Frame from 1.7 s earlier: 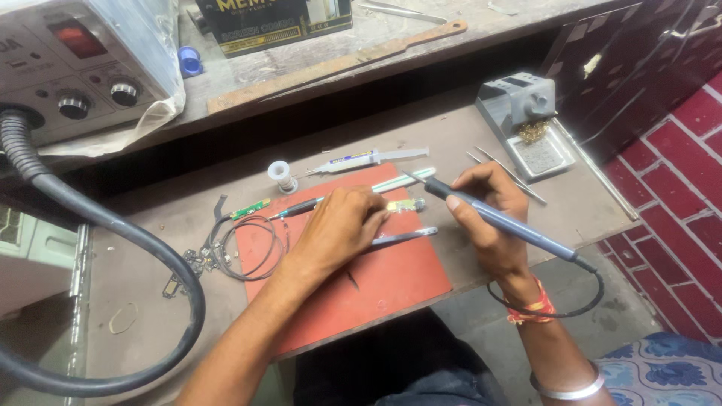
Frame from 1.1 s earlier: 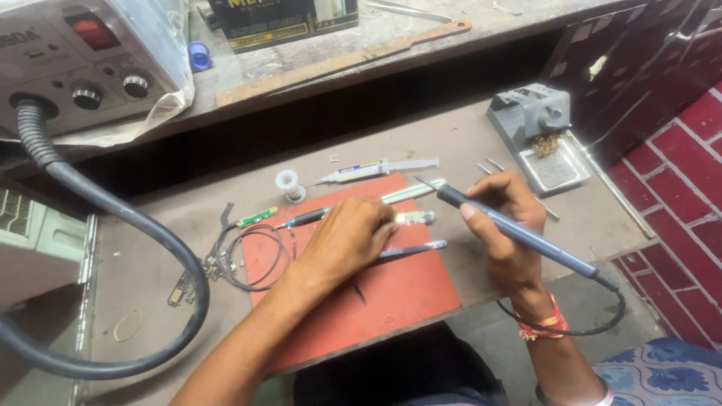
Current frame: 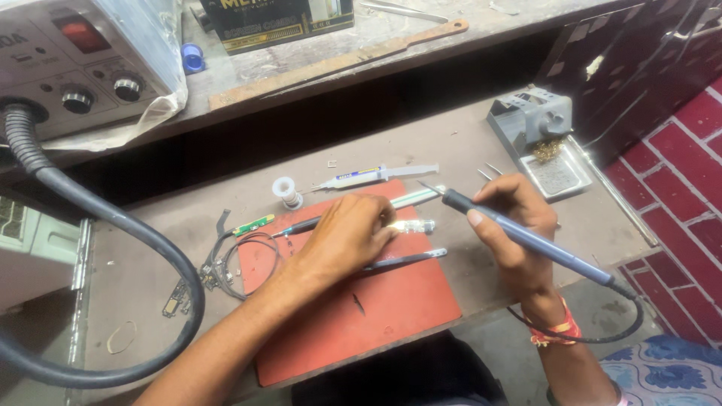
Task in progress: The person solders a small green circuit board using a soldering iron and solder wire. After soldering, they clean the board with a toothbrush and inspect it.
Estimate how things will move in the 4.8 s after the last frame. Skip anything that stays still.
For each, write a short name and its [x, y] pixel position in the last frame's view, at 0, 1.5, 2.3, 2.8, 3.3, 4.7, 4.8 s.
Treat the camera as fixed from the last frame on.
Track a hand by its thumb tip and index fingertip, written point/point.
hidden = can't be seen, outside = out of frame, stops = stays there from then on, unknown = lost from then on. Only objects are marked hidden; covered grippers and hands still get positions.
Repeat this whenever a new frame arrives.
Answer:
small green circuit board: [413, 227] [381, 210] [402, 188] [376, 204] [373, 211] [370, 222] [371, 222]
blue soldering iron: [521, 235] [501, 241] [508, 245] [491, 255] [470, 264] [463, 269] [463, 268]
left hand: [392, 233]/[385, 222] [362, 223]/[365, 217] [385, 202]/[383, 205] [361, 214]/[365, 210] [354, 222]/[359, 215] [352, 229]/[359, 225] [351, 230]/[358, 225]
right hand: [475, 214]/[482, 200] [457, 223]/[465, 205] [462, 224]/[470, 206] [445, 236]/[452, 217] [429, 243]/[435, 226] [422, 250]/[427, 232] [422, 250]/[428, 233]

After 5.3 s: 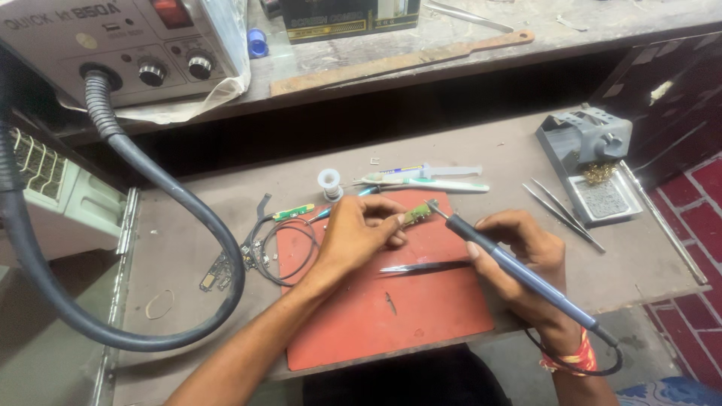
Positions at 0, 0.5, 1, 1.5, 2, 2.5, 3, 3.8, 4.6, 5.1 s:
blue soldering iron: [516, 268] [512, 276] [501, 277] [501, 278] [501, 277] [498, 276] [495, 276] [493, 277] [493, 278] [486, 281]
right hand: [474, 244]/[485, 228] [469, 249]/[478, 234] [461, 252]/[472, 237] [461, 253]/[473, 238] [461, 251]/[470, 236] [459, 252]/[469, 237] [458, 251]/[466, 236] [458, 252]/[467, 236] [459, 251]/[468, 234] [455, 258]/[462, 239]

